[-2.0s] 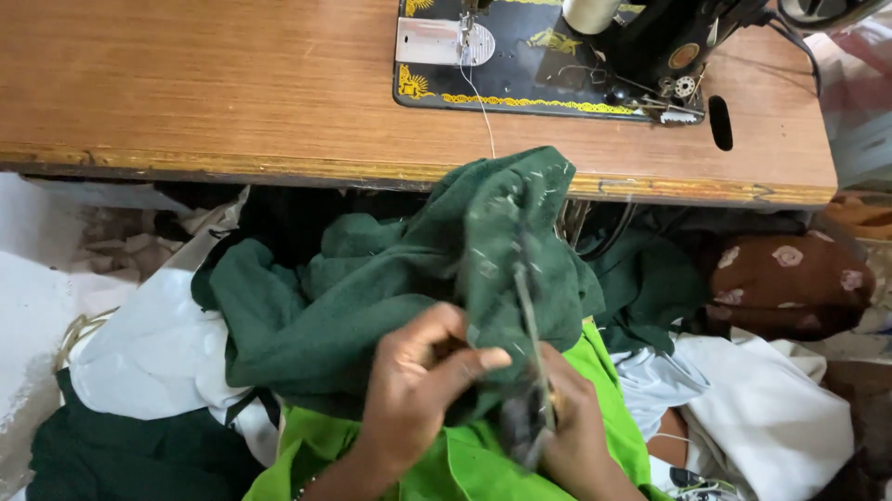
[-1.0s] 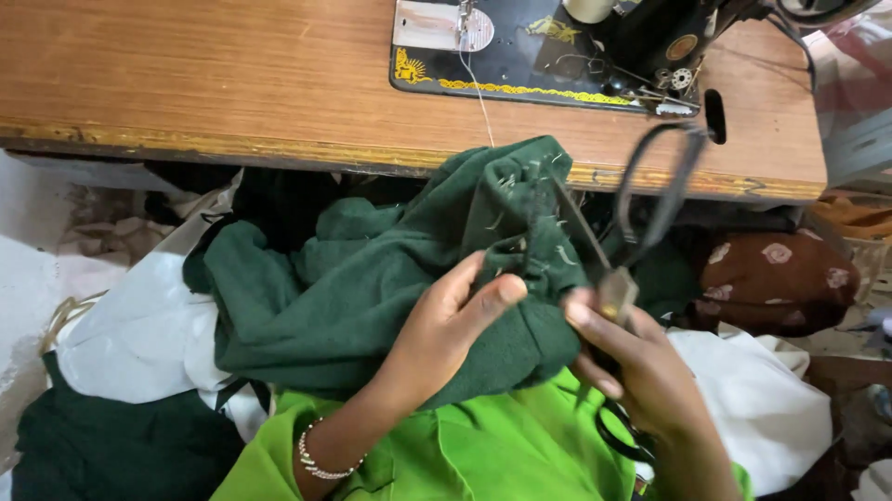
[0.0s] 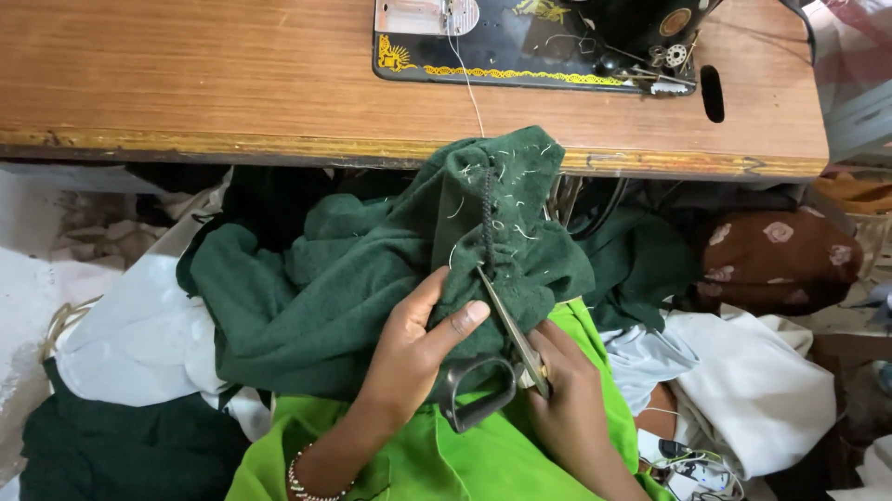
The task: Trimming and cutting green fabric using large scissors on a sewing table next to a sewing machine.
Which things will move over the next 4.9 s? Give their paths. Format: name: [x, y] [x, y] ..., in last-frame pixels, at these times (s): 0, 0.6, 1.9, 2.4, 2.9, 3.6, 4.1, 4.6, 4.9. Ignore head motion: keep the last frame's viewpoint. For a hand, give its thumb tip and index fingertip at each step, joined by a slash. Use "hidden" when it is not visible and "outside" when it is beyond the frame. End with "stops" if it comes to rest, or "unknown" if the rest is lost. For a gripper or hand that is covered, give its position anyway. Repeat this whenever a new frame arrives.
large black-handled scissors: [523, 369] [519, 368] [520, 370] [520, 369] [527, 359] [594, 368] [515, 363] [506, 364] [518, 370]
dark green garment with white stitches: [404, 278] [396, 281] [394, 282] [395, 277] [391, 275] [374, 287] [380, 282] stops
left hand: [484, 304]/[494, 270] [475, 307]/[480, 264] [465, 306]/[476, 274] [479, 320]/[488, 292] [489, 329]/[493, 319] [484, 319]/[477, 305] [467, 308]/[472, 301] [458, 329]/[450, 330] [468, 351]/[455, 355]
right hand: [529, 367]/[518, 363] [525, 373]/[535, 378] [516, 371]/[507, 362] [513, 369]/[526, 375] [511, 368]/[518, 373] [515, 348]/[498, 379] [495, 366]/[486, 336] [498, 373]/[497, 371] [501, 372]/[509, 383]

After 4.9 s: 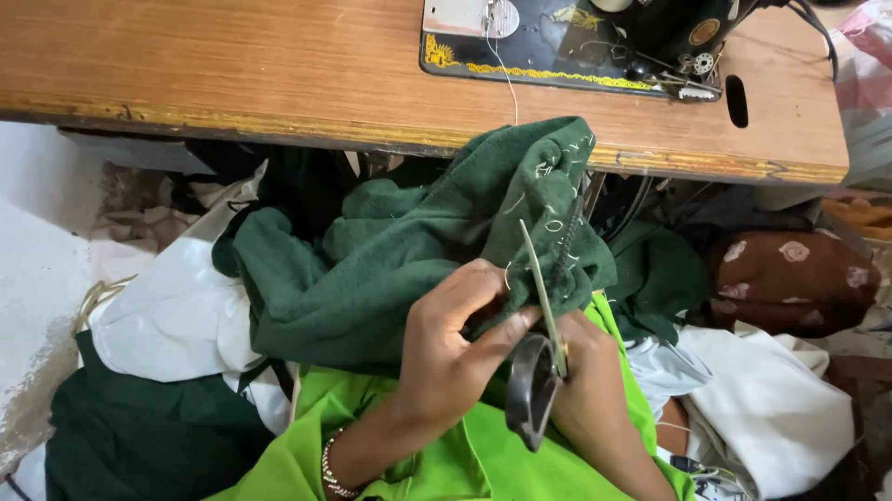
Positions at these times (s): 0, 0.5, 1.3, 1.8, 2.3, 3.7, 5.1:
large black-handled scissors: [553, 351] [558, 351] [553, 363] [537, 357] [591, 346] [689, 263] [624, 284]
dark green garment with white stitches: [432, 253] [442, 255] [442, 244] [440, 248] [437, 242] [466, 273] [456, 266]
left hand: [528, 306]/[513, 312] [548, 308]/[540, 308] [505, 268]/[509, 255] [496, 272]/[504, 250] [461, 247]/[469, 223] [483, 169]/[473, 156] [490, 270]/[478, 256]
right hand: [535, 353]/[545, 363] [539, 354]/[538, 356] [532, 354]/[524, 348] [520, 363]/[519, 356] [537, 326]/[521, 330] [645, 274]/[641, 253] [579, 299]/[584, 281]

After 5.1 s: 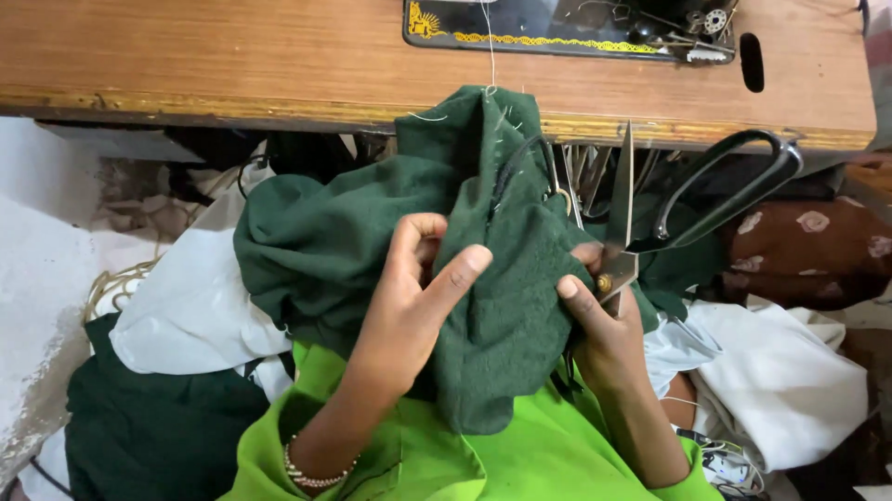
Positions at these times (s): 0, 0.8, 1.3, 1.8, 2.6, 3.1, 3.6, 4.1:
large black-handled scissors: [617, 267] [745, 292] [568, 359] [560, 349] [544, 349] [544, 342] [529, 326] [586, 363]
dark green garment with white stitches: [439, 253] [461, 232] [462, 234] [461, 239] [449, 236] [447, 243] [445, 236] [443, 236]
left hand: [470, 258]/[459, 244] [512, 239]/[520, 232] [517, 265]/[506, 292] [525, 291]/[533, 303] [470, 256]/[485, 260] [476, 268]/[492, 262] [447, 255]/[483, 238] [521, 258]/[507, 234]
right hand: [570, 283]/[576, 264] [662, 286]/[661, 281] [559, 369]/[552, 353] [547, 357]/[545, 340] [532, 347]/[528, 342] [527, 358]/[526, 362] [513, 345]/[532, 368] [556, 375]/[545, 371]

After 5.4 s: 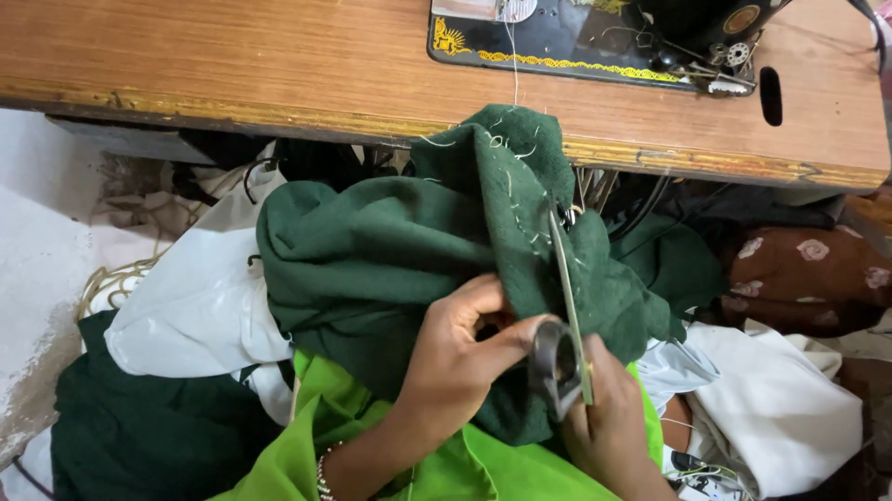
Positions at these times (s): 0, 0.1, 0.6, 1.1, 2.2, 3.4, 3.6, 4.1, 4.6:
large black-handled scissors: [577, 359] [572, 358] [577, 365] [567, 368] [557, 367] [609, 243] [638, 231] [651, 215] [590, 392]
left hand: [544, 315]/[549, 308] [541, 311]/[545, 307] [528, 292]/[539, 272] [536, 308]/[543, 299] [502, 286]/[515, 261] [496, 270]/[510, 248] [495, 267]/[510, 242] [547, 308]/[552, 281] [557, 327]/[565, 295]
right hand: [569, 376]/[571, 383] [568, 367]/[567, 376] [581, 399]/[573, 407] [557, 380]/[568, 380] [550, 384]/[561, 381] [537, 284]/[549, 284] [559, 271]/[567, 282] [588, 266]/[593, 266] [612, 435]/[598, 390]

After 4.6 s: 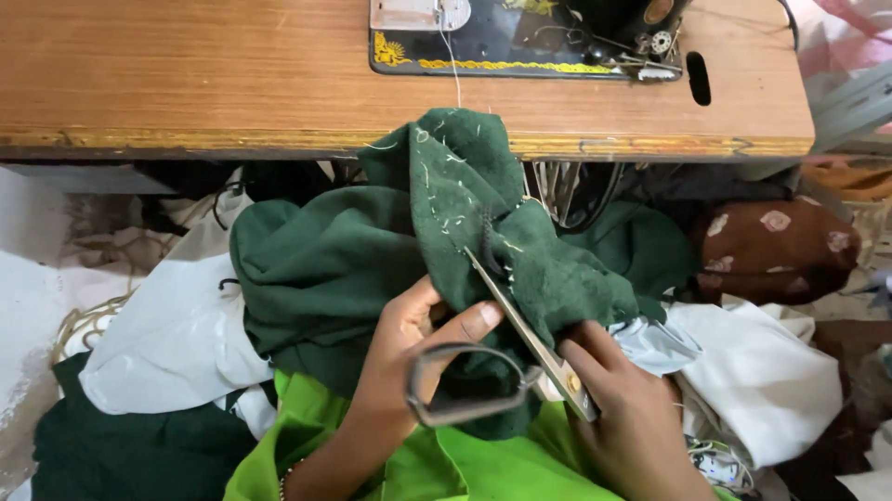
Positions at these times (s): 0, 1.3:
large black-handled scissors: [553, 373] [640, 284]
dark green garment with white stitches: [425, 264] [408, 272]
left hand: [497, 309]/[506, 279] [479, 298]/[488, 272]
right hand: [578, 413]/[560, 370] [569, 292]/[557, 257]

